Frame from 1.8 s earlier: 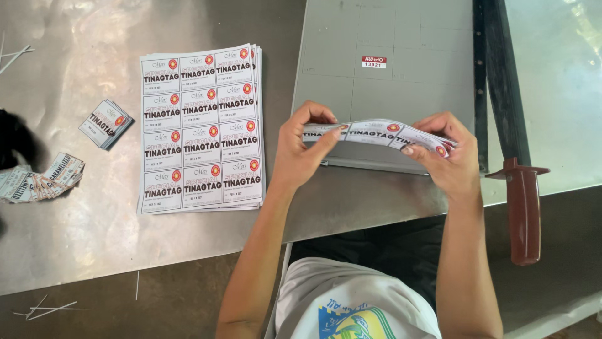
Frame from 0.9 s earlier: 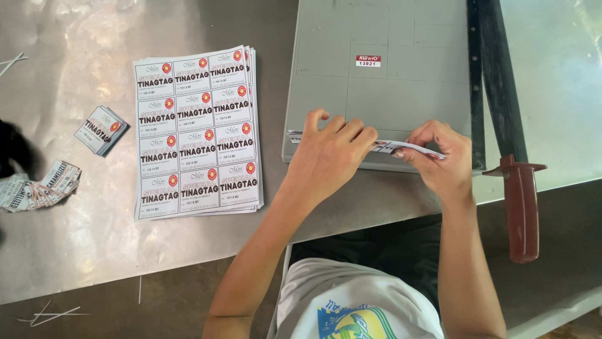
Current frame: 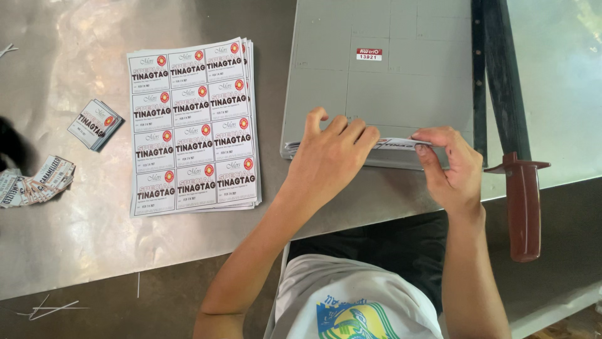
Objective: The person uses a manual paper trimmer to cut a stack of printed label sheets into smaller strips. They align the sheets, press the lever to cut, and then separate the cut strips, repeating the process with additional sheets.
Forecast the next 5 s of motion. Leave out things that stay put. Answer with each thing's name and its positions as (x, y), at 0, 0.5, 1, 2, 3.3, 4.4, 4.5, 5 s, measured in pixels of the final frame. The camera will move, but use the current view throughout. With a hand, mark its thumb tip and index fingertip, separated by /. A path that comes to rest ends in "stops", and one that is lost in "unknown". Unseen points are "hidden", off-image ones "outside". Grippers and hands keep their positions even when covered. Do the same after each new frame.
paper trimmer blade arm with red handle: (512, 122) (512, 122) (512, 122) (512, 122) (512, 122) (498, 108) (500, 107) (589, 50)
printed label strip 1: (362, 145) (352, 142) (356, 145) (375, 128) (319, 113) (387, 22) (388, 23) (434, 23)
printed label strip 2: hidden hidden hidden (335, 113) (315, 103) stops
printed label strip 3: hidden hidden hidden (236, 128) hidden (210, 130) stops
left hand: (360, 143)/(367, 138) (319, 146)/(313, 137) (313, 149)/(309, 133) (211, 138)/(179, 116) (221, 101)/(209, 88) (357, 9)/outside (387, 32)/(390, 5) (426, 27)/(437, 11)
right hand: (420, 143)/(420, 135) (423, 142)/(428, 135) (423, 142)/(431, 137) (434, 126)/(445, 110) (477, 251)/(526, 239) (487, 208)/(499, 197) (492, 210)/(501, 199) outside

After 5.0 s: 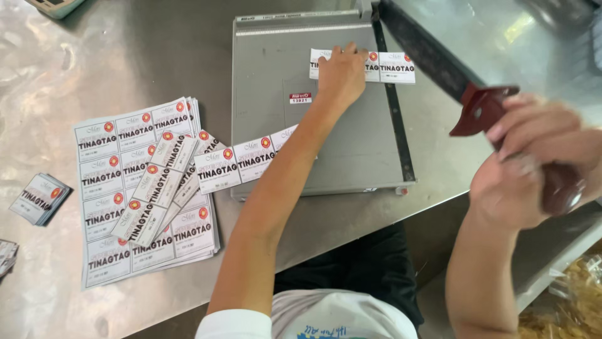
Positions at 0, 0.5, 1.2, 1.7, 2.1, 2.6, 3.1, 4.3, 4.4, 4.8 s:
paper trimmer blade arm with red handle: (472, 96) (448, 123) (445, 131) (426, 143) (493, 85) (451, 126) (443, 133) (496, 73) (501, 64) (488, 63)
printed label strip 1: (363, 67) (370, 55) (372, 54) (359, 55) (362, 55) (386, 55) (386, 54) (384, 58) (396, 54) hidden
left hand: (357, 70)/(364, 56) (373, 64)/(372, 49) (372, 63)/(372, 46) (372, 63)/(372, 46) (347, 55)/(347, 43) (377, 62)/(371, 54) (374, 62)/(372, 53) (382, 64)/(374, 40) (391, 61)/(385, 47) unknown
right hand: (520, 152)/(529, 152) (481, 201)/(485, 199) (470, 213)/(472, 212) (439, 229)/(439, 228) (578, 123)/(556, 136) (481, 206)/(484, 201) (466, 212)/(470, 214) (591, 110)/(564, 126) (601, 95)/(575, 114) (526, 94)/(534, 91)

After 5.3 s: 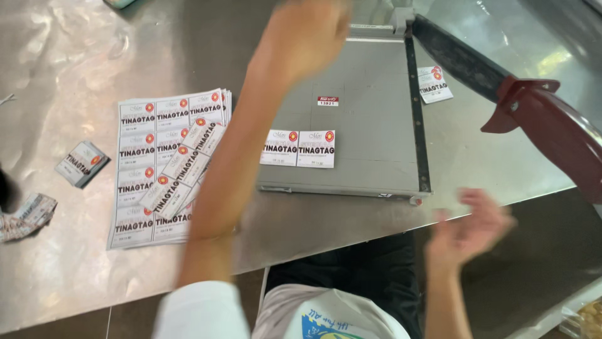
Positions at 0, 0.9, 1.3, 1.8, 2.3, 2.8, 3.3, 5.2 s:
paper trimmer blade arm with red handle: (510, 96) (473, 129) (473, 129) (464, 132) (516, 105) (477, 126) (470, 131) (495, 54)
printed label strip 2: (279, 148) (399, 62) (404, 57) (403, 57) (394, 57) (417, 58) (419, 58) hidden
left hand: (330, 30)/(328, 33) (404, 72)/(405, 55) (408, 68)/(409, 50) (406, 68)/(407, 52) (391, 54)/(389, 46) (401, 66)/(403, 53) (403, 64)/(406, 52) (231, 105)/(215, 95)
right hand: (441, 208)/(477, 205) (491, 195)/(495, 197) (487, 199)/(493, 200) (474, 207)/(477, 207) (554, 154)/(563, 159) (501, 190)/(503, 197) (493, 199)/(493, 203) (528, 73)/(516, 88)

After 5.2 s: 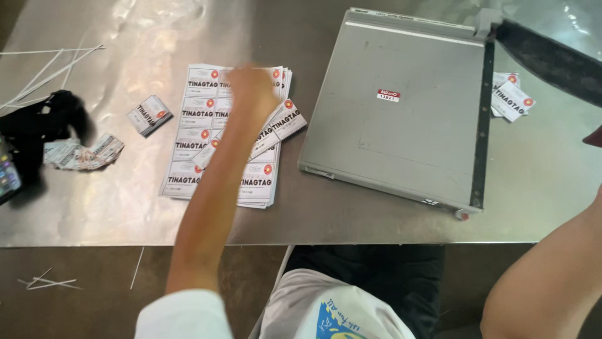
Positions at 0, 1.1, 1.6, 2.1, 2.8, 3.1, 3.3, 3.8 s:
paper trimmer blade arm with red handle: (574, 75) (539, 132) (519, 141) (510, 145) (587, 118) (536, 136) (526, 143) (521, 146)
printed label strip 3: (232, 137) (460, 75) (470, 70) (468, 68) (479, 71) (490, 72) stops
left hand: (281, 89)/(267, 78) (458, 81)/(457, 71) (462, 84)/(463, 72) (463, 83)/(461, 71) (449, 85)/(455, 73) (465, 89)/(469, 71) stops
right hand: outside/(593, 115) (545, 199)/(558, 201) (516, 221)/(523, 225) (504, 227)/(510, 231) outside (553, 213)/(558, 215) (531, 222)/(537, 223) (523, 226)/(528, 227)

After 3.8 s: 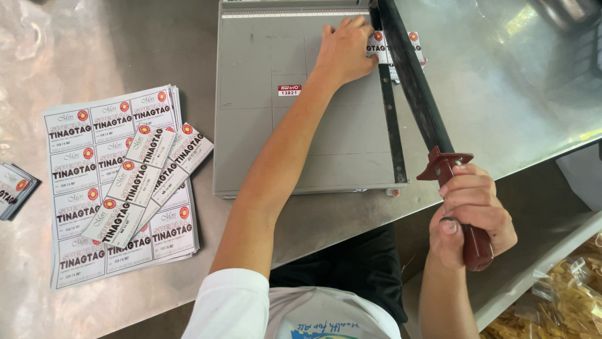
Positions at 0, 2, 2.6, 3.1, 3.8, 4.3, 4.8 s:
paper trimmer blade arm with red handle: (432, 131) (476, 47) (453, 117) (443, 120) (436, 122) (459, 97) (448, 111)
printed label strip 4: (133, 185) (261, 68) (368, 41) (371, 37) (368, 38) (352, 36) (385, 30)
left hand: (373, 58)/(370, 38) (241, 72)/(247, 53) (378, 44)/(376, 33) (377, 38)/(377, 29) (376, 38)/(377, 31) (359, 24)/(357, 20) (370, 40)/(375, 23)
right hand: (449, 220)/(455, 214) (523, 111)/(501, 101) (473, 196)/(482, 186) (453, 209)/(465, 201) (446, 214)/(456, 205) (502, 169)/(497, 164) (479, 194)/(487, 189)

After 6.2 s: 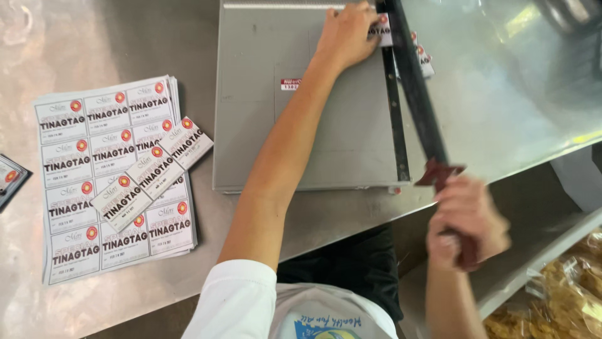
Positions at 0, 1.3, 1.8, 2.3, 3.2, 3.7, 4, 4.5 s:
paper trimmer blade arm with red handle: (428, 132) (496, 30) (494, 78) (453, 124) (435, 118) (470, 104) (460, 111) (451, 117)
printed label strip 5: (154, 173) (137, 127) (370, 52) (372, 33) (354, 30) (387, 33) stops
left hand: (376, 40)/(377, 21) (148, 109)/(142, 87) (368, 58)/(361, 41) (374, 41)/(369, 19) (372, 38)/(367, 18) (371, 44)/(371, 24) stops
right hand: (453, 230)/(448, 215) (505, 64)/(503, 72) (548, 114)/(545, 116) (474, 205)/(478, 194) (468, 225)/(459, 204) (514, 180)/(519, 171) (491, 199)/(497, 187) (477, 206)/(481, 195)

